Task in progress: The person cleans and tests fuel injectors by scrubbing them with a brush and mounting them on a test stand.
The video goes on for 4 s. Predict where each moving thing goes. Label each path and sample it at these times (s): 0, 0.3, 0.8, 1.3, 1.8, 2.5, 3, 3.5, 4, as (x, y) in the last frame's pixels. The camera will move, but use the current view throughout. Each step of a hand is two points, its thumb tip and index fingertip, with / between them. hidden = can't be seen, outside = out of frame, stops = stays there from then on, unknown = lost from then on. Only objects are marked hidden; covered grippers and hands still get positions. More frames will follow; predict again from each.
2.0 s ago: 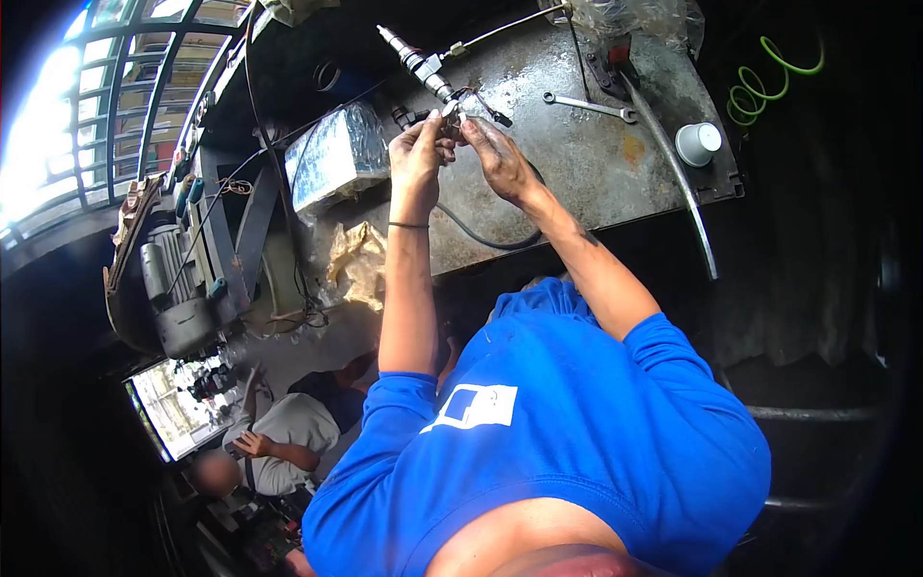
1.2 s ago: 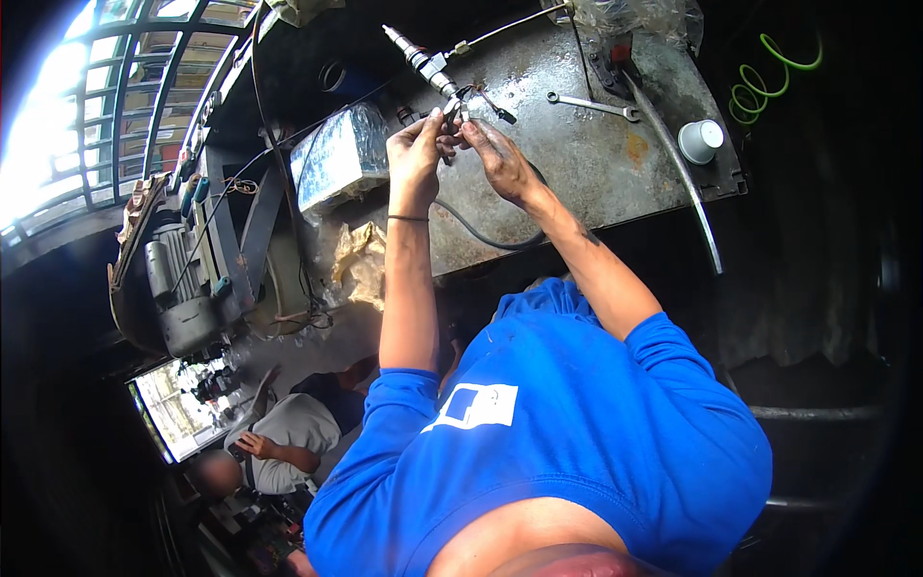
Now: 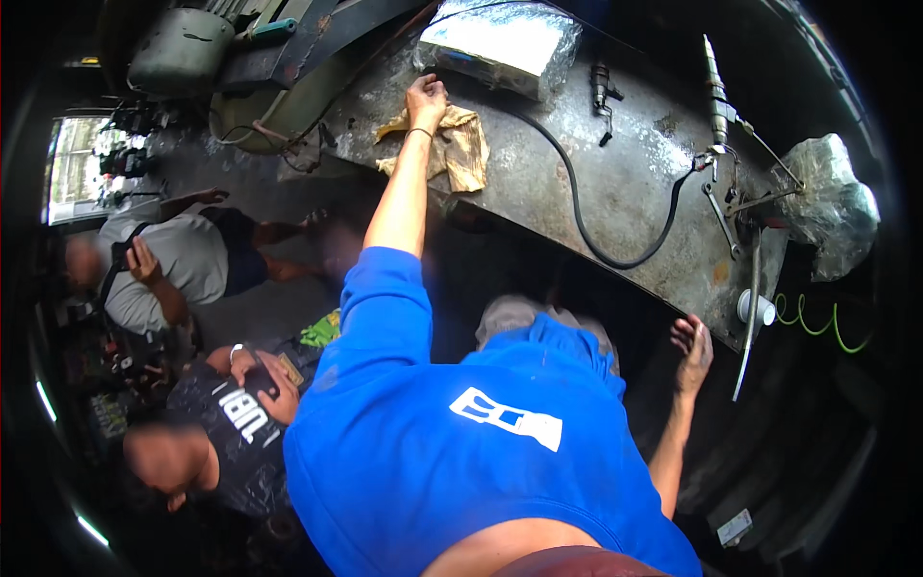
metal pump lever: (754, 310) (754, 310) (754, 310) (754, 310) (769, 298) (723, 286) (776, 288) (740, 292) (735, 285)
left hand: (438, 83)/(433, 77) (485, 87)/(483, 69) (464, 82)/(464, 63) (483, 86)/(476, 77) (478, 175)/(452, 170) (441, 186)/(411, 213) (465, 183)/(429, 200) (461, 189)/(432, 204) (456, 190)/(444, 196)
right hand: (703, 326)/(690, 316) (728, 392)/(720, 383) (764, 423)/(758, 415) (746, 369)/(744, 371) (759, 346)/(757, 367) (687, 341)/(687, 349) (772, 343)/(772, 357) (710, 361)/(709, 375) (706, 351)/(704, 362)

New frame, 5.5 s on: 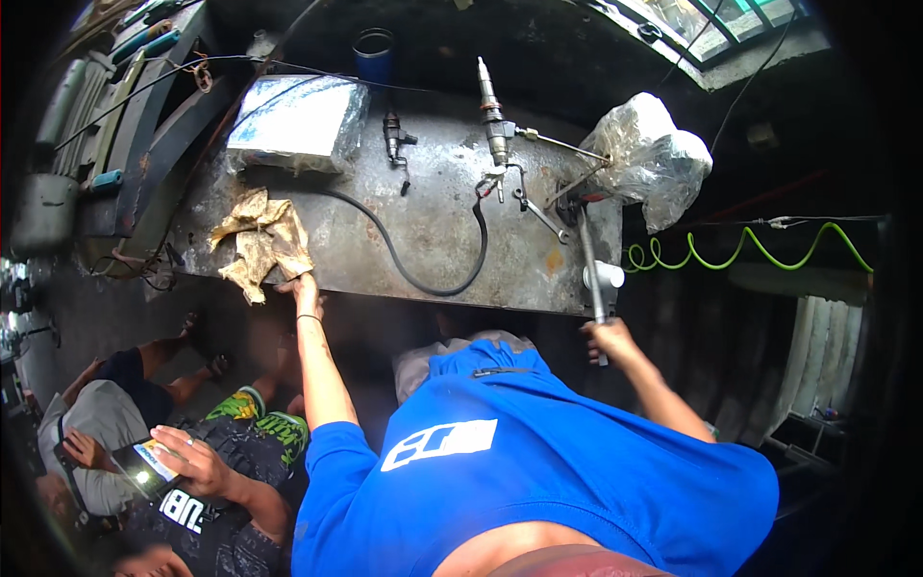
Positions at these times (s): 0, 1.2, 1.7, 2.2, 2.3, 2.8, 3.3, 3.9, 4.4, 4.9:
metal pump lever: (591, 274) (591, 271) (570, 274) (608, 258) (601, 270) (566, 277) (604, 262) (570, 278) (595, 266) (583, 270)
right hand: (591, 326)/(592, 335) (586, 332)/(587, 341) (550, 336)/(555, 341) (620, 314)/(623, 320) (600, 325)/(602, 332) (546, 336)/(551, 340) (611, 317)/(613, 326) (556, 336)/(560, 343) (595, 326)/(600, 336) (572, 335)/(576, 348)

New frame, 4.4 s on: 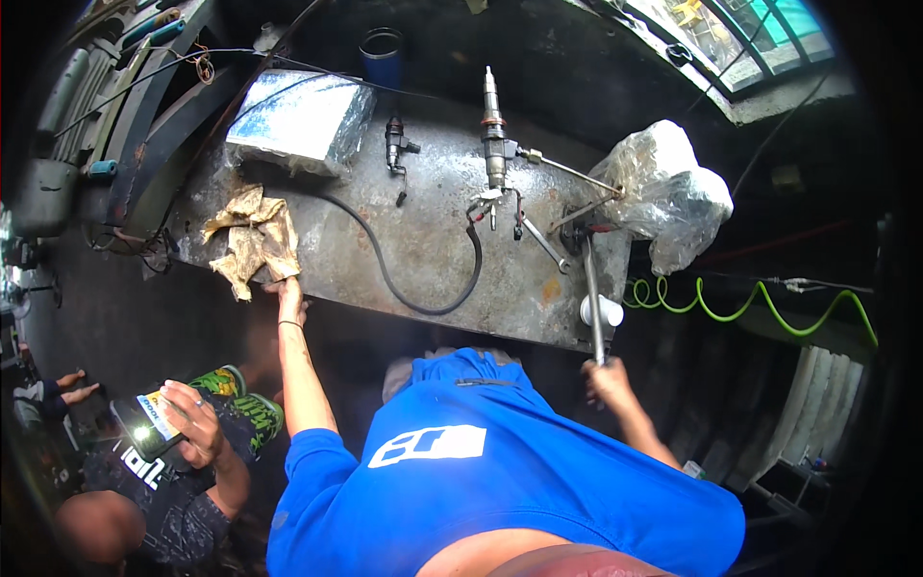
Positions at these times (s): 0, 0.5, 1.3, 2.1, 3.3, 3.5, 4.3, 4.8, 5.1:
metal pump lever: (594, 300) (581, 302) (607, 317) (561, 312) (567, 303) (575, 303) (571, 306) (579, 295) (606, 300)
left hand: (287, 267)/(278, 278) (291, 266)/(269, 285) (295, 261)/(280, 275) (279, 274)/(271, 285) (283, 276)/(277, 285) (283, 269)/(270, 284) (287, 278)/(274, 287) (290, 268)/(291, 268) (283, 273)/(258, 295)
right hand: (585, 363)/(589, 374) (562, 368)/(564, 382) (599, 361)/(599, 371) (532, 364)/(536, 369) (542, 363)/(543, 370) (552, 365)/(555, 372) (551, 368)/(556, 376) (560, 360)/(564, 368) (609, 348)/(614, 359)

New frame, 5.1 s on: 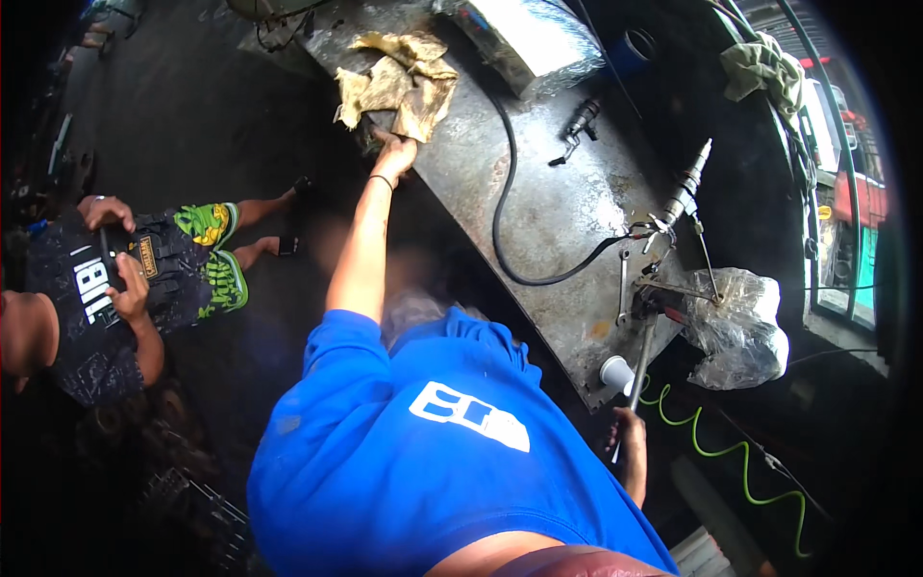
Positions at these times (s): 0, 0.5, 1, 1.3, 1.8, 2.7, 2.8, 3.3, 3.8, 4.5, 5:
metal pump lever: (640, 372) (630, 369) (637, 389) (633, 384) (639, 395) (636, 391) (637, 389) (637, 392) (639, 383) (607, 364) (607, 364)
left hand: (411, 132)/(367, 132) (466, 52)/(465, 30) (480, 59)/(489, 37) (479, 61)/(482, 35) (481, 61)/(490, 39) (478, 65)/(492, 45) (481, 65)/(494, 45) (487, 66)/(496, 52) (484, 66)/(494, 52) (486, 71)/(494, 56) (493, 63)/(493, 53)
right hand: (614, 411)/(610, 423) (592, 413)/(595, 419) (597, 433)/(610, 440) (597, 426)/(607, 436) (603, 437)/(612, 447) (596, 432)/(615, 450) (597, 432)/(615, 450) (598, 435)/(615, 450) (597, 437)/(621, 449) (554, 293)/(560, 295) (590, 280)/(588, 288)

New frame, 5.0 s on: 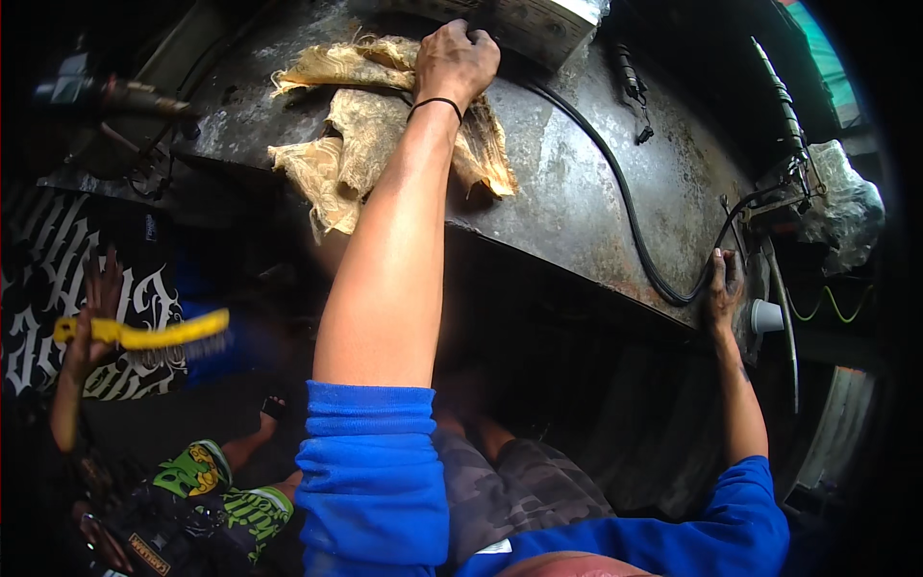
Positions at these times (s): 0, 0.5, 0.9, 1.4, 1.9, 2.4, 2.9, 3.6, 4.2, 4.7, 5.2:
left hand: (487, 36)/(464, 29) (535, 35)/(514, 23) (524, 19)/(491, 16) (523, 18)/(500, 19) (523, 14)/(501, 17) (526, 16)/(504, 16) stops

